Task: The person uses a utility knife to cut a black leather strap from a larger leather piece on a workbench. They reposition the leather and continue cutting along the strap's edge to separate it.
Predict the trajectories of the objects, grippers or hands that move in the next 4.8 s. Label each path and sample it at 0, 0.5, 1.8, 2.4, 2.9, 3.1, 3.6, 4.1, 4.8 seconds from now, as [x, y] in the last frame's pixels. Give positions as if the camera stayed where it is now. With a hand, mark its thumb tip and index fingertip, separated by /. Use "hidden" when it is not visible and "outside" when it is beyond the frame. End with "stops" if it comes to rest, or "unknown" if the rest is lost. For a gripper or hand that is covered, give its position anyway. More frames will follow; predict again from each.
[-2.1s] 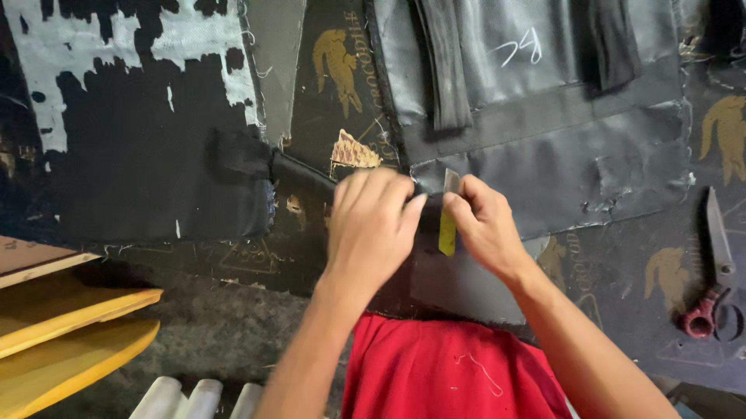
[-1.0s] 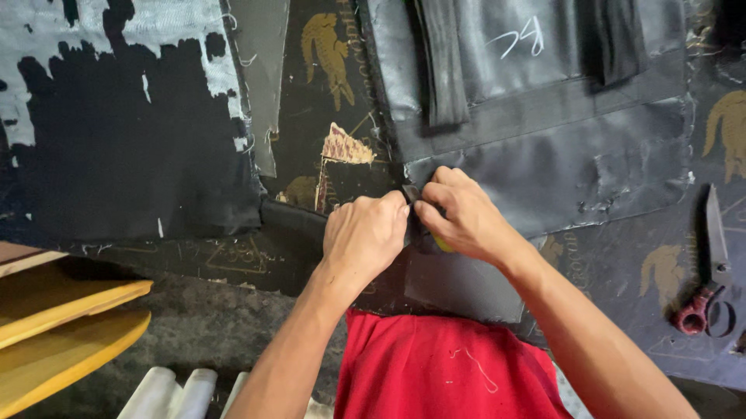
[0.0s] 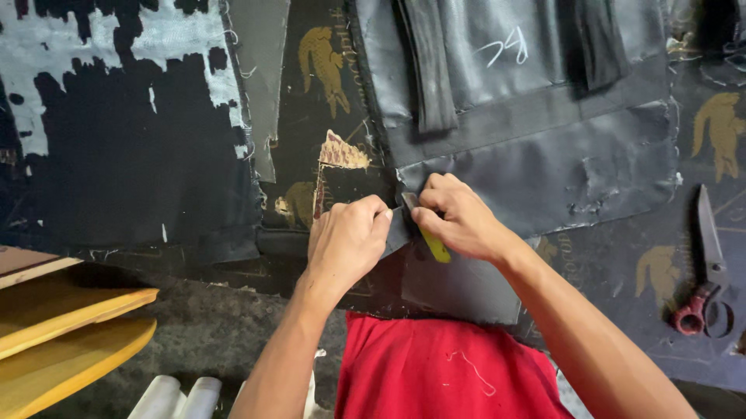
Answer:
yellow-handled utility knife: [427, 229] [423, 230] [422, 231] [449, 187] [606, 45] [537, 134] [687, 27] [468, 224] [465, 224]
black leather strap: [300, 242] [302, 244] [306, 257] [315, 260] [321, 228] [320, 236] [337, 235] [345, 240] [344, 249]
black leather panel with white lettering: [511, 61] [509, 61] [509, 64] [508, 60] [540, 23] [539, 21] [558, 11] [555, 25] [552, 28]
left hand: [387, 209]/[384, 215] [393, 209]/[387, 216] [396, 216]/[389, 223] [407, 233]/[386, 226] [428, 179]/[417, 172] [417, 190]/[409, 186] [454, 198]/[437, 178] [443, 200]/[437, 196] [441, 200]/[430, 185]
right hand: [417, 214]/[429, 216] [412, 217]/[428, 220] [412, 217]/[428, 219] [453, 166]/[450, 180] outside/[615, 1] [546, 95]/[538, 106] outside [463, 210]/[477, 215] [459, 212]/[475, 218]

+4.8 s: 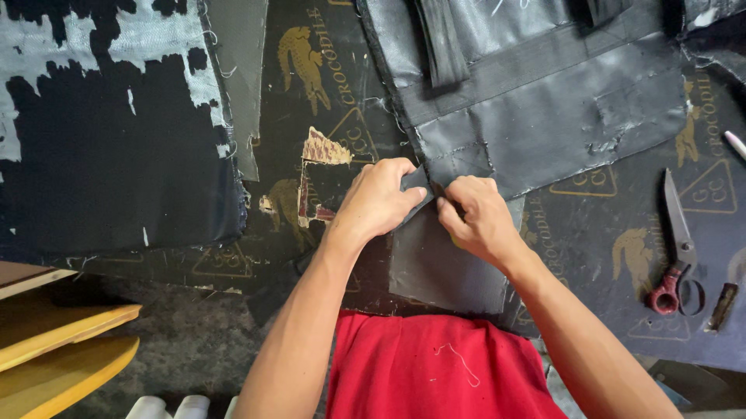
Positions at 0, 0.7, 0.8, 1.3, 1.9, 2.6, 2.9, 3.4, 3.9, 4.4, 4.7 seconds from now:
yellow-handled utility knife: [446, 215] [441, 220] [440, 220] [439, 221] [436, 191] [425, 198] [429, 202] [423, 204] [429, 206] [406, 227] [408, 225]
black leather strap: [329, 244] [378, 209] [376, 210] [378, 209] [374, 216] [383, 215] [385, 210] [383, 214] [378, 205] [370, 215] [369, 216]
black leather panel with white lettering: [516, 23] [511, 20] [509, 19] [508, 18] [503, 21] [500, 21] [499, 19] [496, 22] [496, 22] [489, 27] [487, 28]
left hand: [422, 191]/[411, 179] [412, 195]/[402, 185] [411, 194]/[400, 186] [404, 199]/[394, 196] [403, 190]/[395, 179] [399, 177]/[398, 176] [391, 177]/[390, 178] [391, 181]/[390, 179] [377, 180]/[373, 180] [369, 185]/[366, 186] [368, 186]/[365, 188]
right hand: [440, 204]/[455, 209] [433, 203]/[451, 209] [432, 204]/[450, 211] [428, 207]/[447, 214] [432, 177]/[447, 183] [414, 182]/[425, 181] [421, 187]/[429, 184] [414, 191]/[423, 189] [418, 187]/[429, 191] [400, 214]/[415, 213] [399, 216]/[414, 213]

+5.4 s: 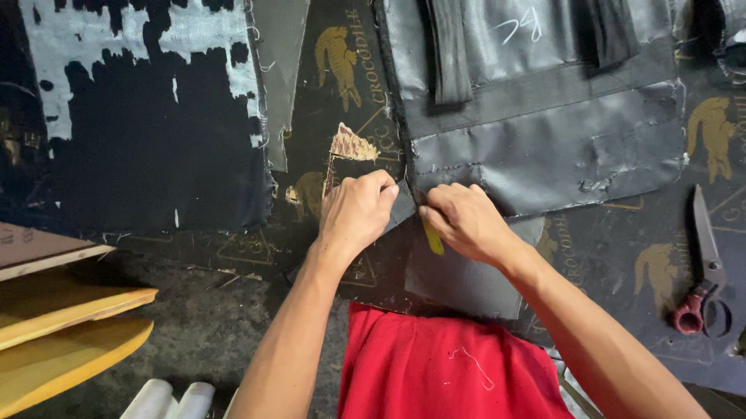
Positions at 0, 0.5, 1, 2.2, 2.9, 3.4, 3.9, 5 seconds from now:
yellow-handled utility knife: [428, 223] [429, 220] [443, 204] [434, 207] [434, 211] [432, 218] [429, 221] [406, 231]
black leather strap: [393, 213] [396, 212] [353, 238] [333, 256] [337, 256] [384, 219] [381, 226] [343, 259]
black leather panel with white lettering: [525, 37] [525, 35] [526, 32] [522, 37] [520, 37] [521, 35] [520, 36] [508, 45]
left hand: [395, 185]/[391, 186] [397, 183]/[393, 184] [396, 186]/[390, 185] [401, 191]/[394, 190] [397, 192]/[390, 189] [386, 199]/[381, 195] [381, 200]/[375, 195] [345, 221]/[342, 213]
right hand: [422, 213]/[441, 216] [421, 208]/[439, 210] [444, 187]/[448, 196] [420, 194]/[432, 196] [422, 201]/[436, 204] [419, 208]/[434, 211] [419, 214]/[431, 217] [393, 223]/[411, 220]

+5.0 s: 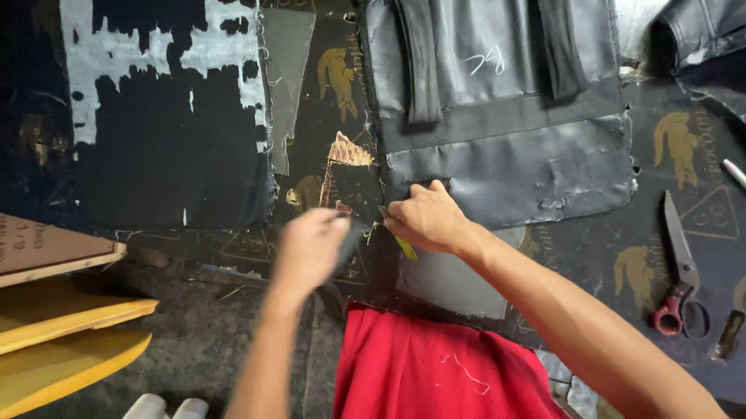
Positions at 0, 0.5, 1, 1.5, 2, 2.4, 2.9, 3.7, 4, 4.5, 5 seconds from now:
yellow-handled utility knife: [399, 235] [528, 257] [570, 253] [570, 253] [570, 253] [570, 253] [570, 253] [550, 260] [555, 261] [584, 281] [559, 226]
black leather strap: [338, 258] [203, 307] [413, 320] [471, 247] outside outside outside hidden hidden hidden hidden
black leather panel with white lettering: [490, 68] [483, 48] [483, 48] [483, 48] [483, 48] [483, 48] [483, 48] [443, 57] [446, 51] [449, 61] [461, 89]
left hand: [342, 223]/[339, 217] [111, 260]/[119, 262] [282, 215]/[360, 283] [317, 81]/[355, 137] [326, 109]/[346, 141] [364, 143]/[367, 161] [391, 148]/[367, 127] [329, 135]/[318, 109] [376, 139]/[357, 99] [387, 122]/[370, 97] [416, 159]/[400, 135]
right hand: [386, 227]/[404, 226] [519, 243]/[535, 243] [484, 325]/[439, 266] [531, 305]/[510, 288] outside outside [685, 214]/[710, 198] [523, 258]/[547, 250] [549, 262]/[565, 261] [574, 267]/[594, 264] [538, 215]/[540, 208]

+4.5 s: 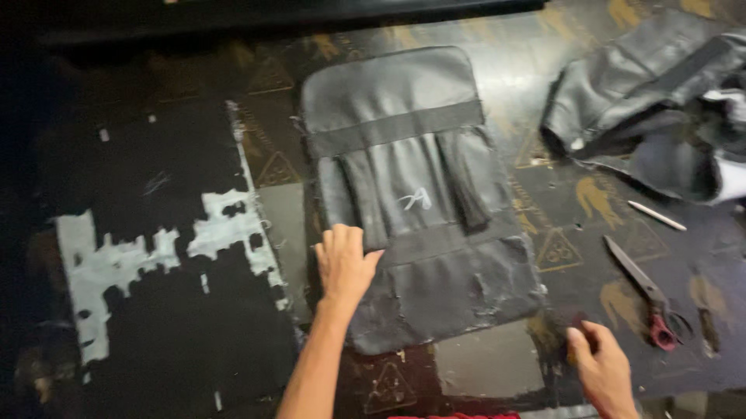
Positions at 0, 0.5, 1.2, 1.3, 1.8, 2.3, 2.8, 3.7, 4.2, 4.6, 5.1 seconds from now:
yellow-handled utility knife: [582, 332] [544, 296] [469, 308] [467, 309] [488, 306] [484, 310] [495, 290] [551, 313] [578, 305] [585, 324] [585, 349]
black leather panel with white lettering: [413, 196] [427, 210] [452, 237] [451, 235] [453, 239] [452, 244] [436, 239] [427, 240] [414, 239] stops
left hand: [380, 253]/[361, 238] [412, 273]/[392, 258] [416, 316]/[415, 298] [381, 306]/[375, 293] [362, 268]/[366, 256] [374, 276]/[374, 277] [390, 340]/[405, 350] [448, 309]/[449, 271] [415, 300]/[423, 274] [501, 360]/[511, 326] [520, 352]/[533, 315]
right hand: [569, 322]/[582, 313] [525, 291]/[522, 283] [451, 315]/[464, 289] [451, 316]/[464, 289] [480, 306]/[479, 287] [473, 315]/[480, 298] [483, 299]/[491, 277] [557, 292]/[526, 286] [571, 292]/[554, 287] [559, 319]/[570, 332] [553, 342]/[572, 362]

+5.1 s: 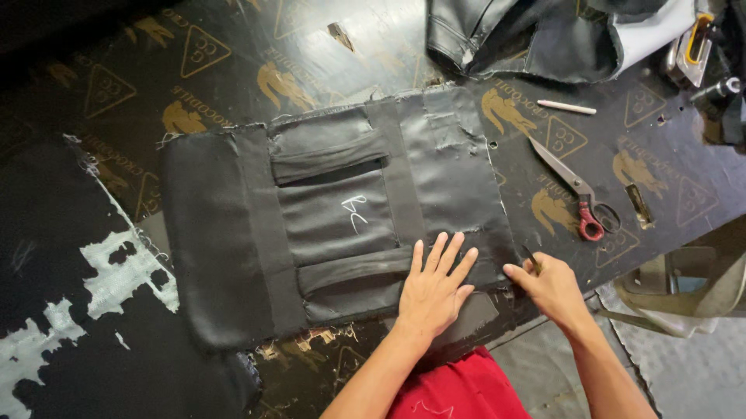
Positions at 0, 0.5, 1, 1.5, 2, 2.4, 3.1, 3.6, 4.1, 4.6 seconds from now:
yellow-handled utility knife: [533, 263] [531, 260] [523, 253] [527, 254] [528, 252] [532, 239] [419, 195] [398, 182] [338, 116] [299, 55]
black leather panel with white lettering: [338, 216] [339, 216] [339, 214] [339, 214] [342, 212] [349, 211] [356, 207] [355, 202] [358, 211] [346, 189]
left hand: [472, 288]/[474, 249] [453, 281]/[466, 247] [454, 284]/[442, 228] [434, 294]/[417, 225] [430, 291]/[414, 228] [347, 284]/[315, 242] [326, 258]/[291, 231] [284, 181]/[252, 153] [276, 116]/[252, 91] [284, 79]/[274, 69]
right hand: [504, 266]/[526, 278] [504, 261]/[520, 262] [504, 250]/[519, 249] [513, 251]/[527, 251] [510, 244]/[526, 242] [510, 231]/[528, 227] [416, 199]/[407, 195] [396, 186]/[386, 180] [336, 123]/[324, 111] [297, 59]/[295, 56]

